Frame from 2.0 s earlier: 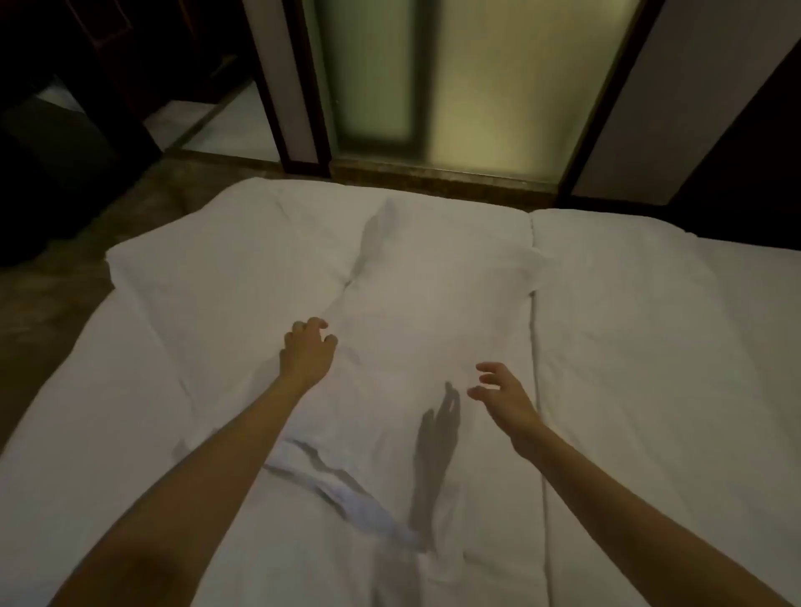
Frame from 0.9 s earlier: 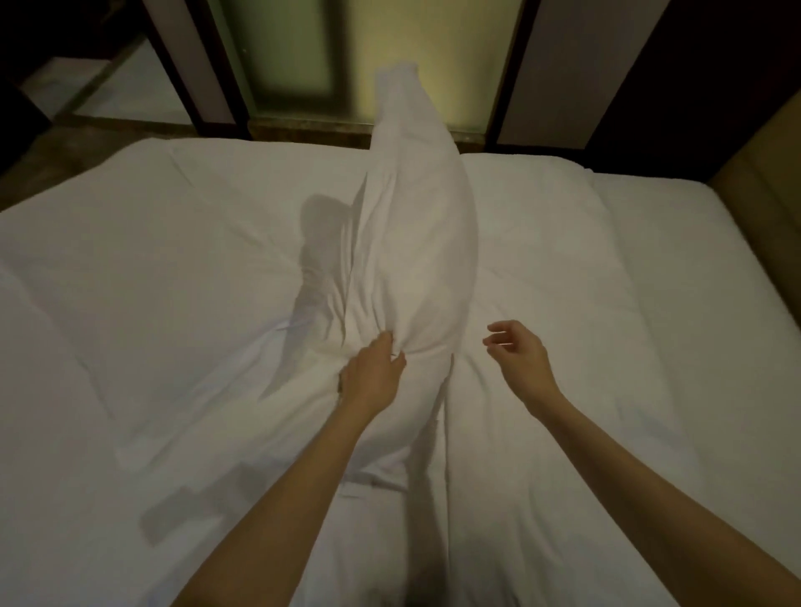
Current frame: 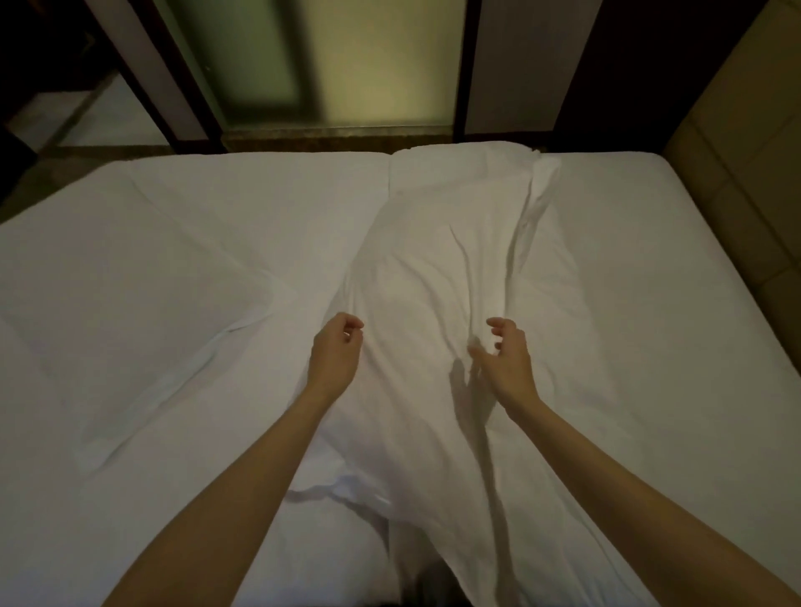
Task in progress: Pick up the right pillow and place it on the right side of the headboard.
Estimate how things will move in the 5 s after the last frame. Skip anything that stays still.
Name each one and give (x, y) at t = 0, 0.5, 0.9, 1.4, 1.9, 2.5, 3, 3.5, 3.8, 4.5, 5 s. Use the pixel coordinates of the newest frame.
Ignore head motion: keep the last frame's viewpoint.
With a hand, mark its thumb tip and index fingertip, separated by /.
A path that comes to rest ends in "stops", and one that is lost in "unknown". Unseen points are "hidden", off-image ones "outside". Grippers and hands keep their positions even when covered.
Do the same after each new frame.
white pillow: (419, 350) (407, 325) (426, 333) (448, 346) (584, 419) outside outside outside outside (733, 149) (742, 143)
left hand: (355, 332)/(362, 329) (341, 309)/(324, 311) (367, 305)/(363, 326) (390, 324)/(382, 346) (453, 348)/(462, 368) (741, 218)/(738, 245) (764, 51)/(756, 85) (694, 25)/(684, 52) (698, 29)/(696, 53) (674, 127)/(652, 114) (717, 201)/(696, 156)
right hand: (471, 343)/(488, 322) (426, 346)/(484, 318) (462, 358)/(517, 357) (539, 365)/(530, 379) (703, 337)/(676, 365) outside outside outside outside (772, 150)/outside (786, 154)/(792, 151)

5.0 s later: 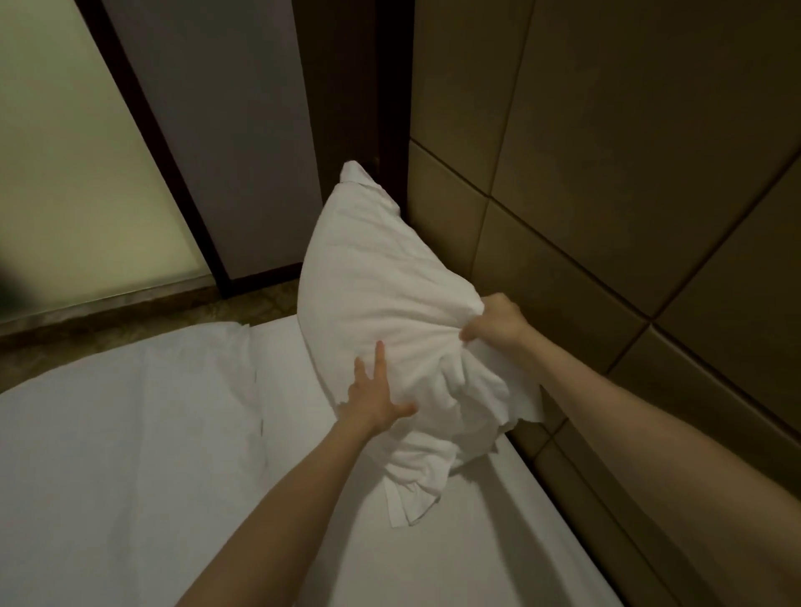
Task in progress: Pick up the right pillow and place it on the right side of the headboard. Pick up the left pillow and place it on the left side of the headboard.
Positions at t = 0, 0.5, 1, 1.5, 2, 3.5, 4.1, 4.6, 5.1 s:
white pillow: (400, 338) (417, 333) (433, 335) (434, 346) (438, 359) (397, 358) stops
left hand: (419, 404)/(376, 343) (424, 373)/(409, 321) (398, 364)/(396, 327) (370, 346)/(372, 328) (351, 388)/(369, 387) unknown
right hand: (461, 335)/(470, 323) (494, 327)/(498, 331) (542, 292)/(548, 294) (558, 370)/(581, 374) (645, 363)/(633, 367) unknown

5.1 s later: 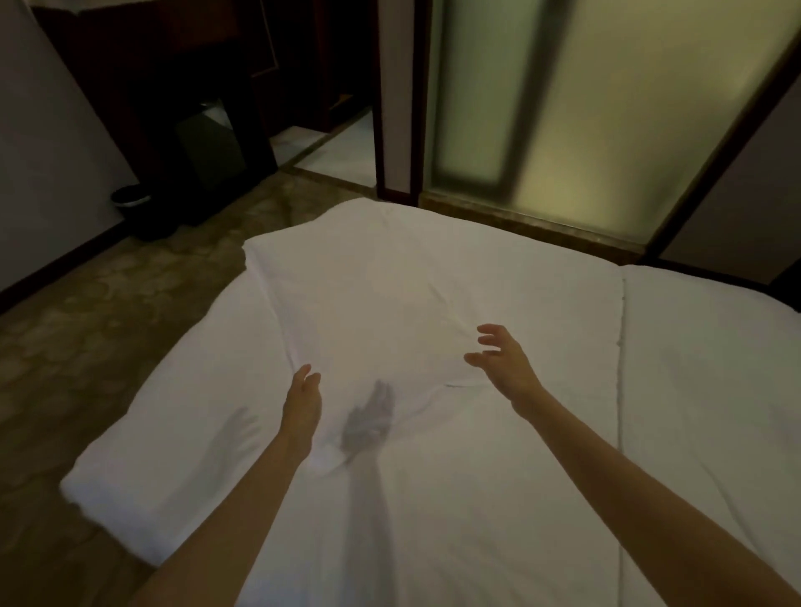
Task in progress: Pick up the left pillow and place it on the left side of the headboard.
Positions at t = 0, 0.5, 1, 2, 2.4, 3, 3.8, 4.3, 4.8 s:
white pillow: (365, 319) (365, 319) (360, 312) (439, 366) (637, 439) (790, 593) (708, 561) outside outside
left hand: (315, 376)/(310, 366) (309, 318)/(284, 332) (330, 323)/(308, 339) (387, 314)/(370, 296) (601, 368)/(572, 333) (794, 545)/(757, 496) (731, 493)/(649, 453) outside/(774, 475) outside
right hand: (465, 357)/(474, 332) (406, 302)/(429, 284) (403, 321)/(428, 318) (517, 288)/(514, 311) outside outside outside outside outside

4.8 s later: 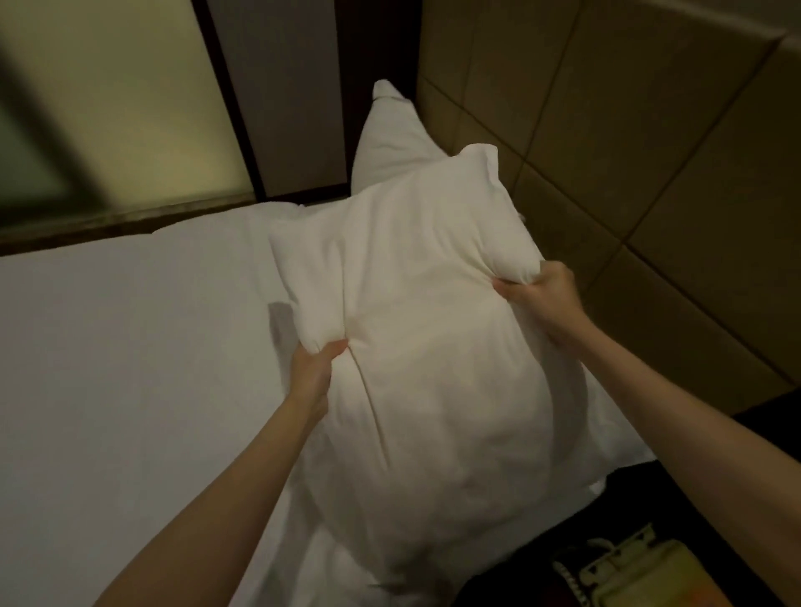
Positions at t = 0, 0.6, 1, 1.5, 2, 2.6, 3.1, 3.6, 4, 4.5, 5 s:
white pillow: (438, 357) (568, 358) (563, 354) (592, 355) (611, 343) (594, 356) (592, 361) (595, 358) (584, 368) (565, 343) (538, 331)
left hand: (349, 343)/(327, 331) (426, 309)/(418, 295) (461, 299)/(462, 291) (528, 264)/(578, 240) (564, 206)/(560, 202) (516, 260)/(517, 258) (480, 260)/(484, 262) (468, 270)/(472, 273) (454, 287)/(459, 289) (417, 263)/(418, 261) (446, 233)/(440, 219)
right hand: (493, 283)/(506, 284) (564, 301)/(575, 282) (596, 336)/(621, 307) (616, 337)/(628, 346) (671, 278)/(686, 290) (629, 352)/(650, 329) (634, 307)/(643, 309) (654, 298)/(653, 298) (638, 312)/(634, 328) (580, 271)/(576, 256) (520, 253)/(552, 238)

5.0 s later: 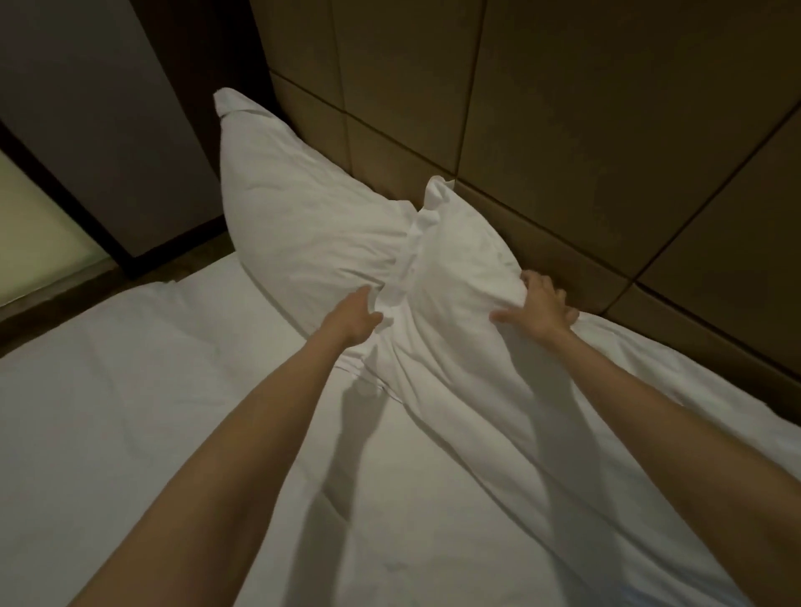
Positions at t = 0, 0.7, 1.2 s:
white pillow: (544, 413) (529, 396) (553, 415)
left hand: (382, 312)/(366, 286) (409, 233)/(411, 242) (374, 296)/(377, 285)
right hand: (490, 315)/(522, 279) (509, 251)/(512, 255) (530, 325)/(550, 295)

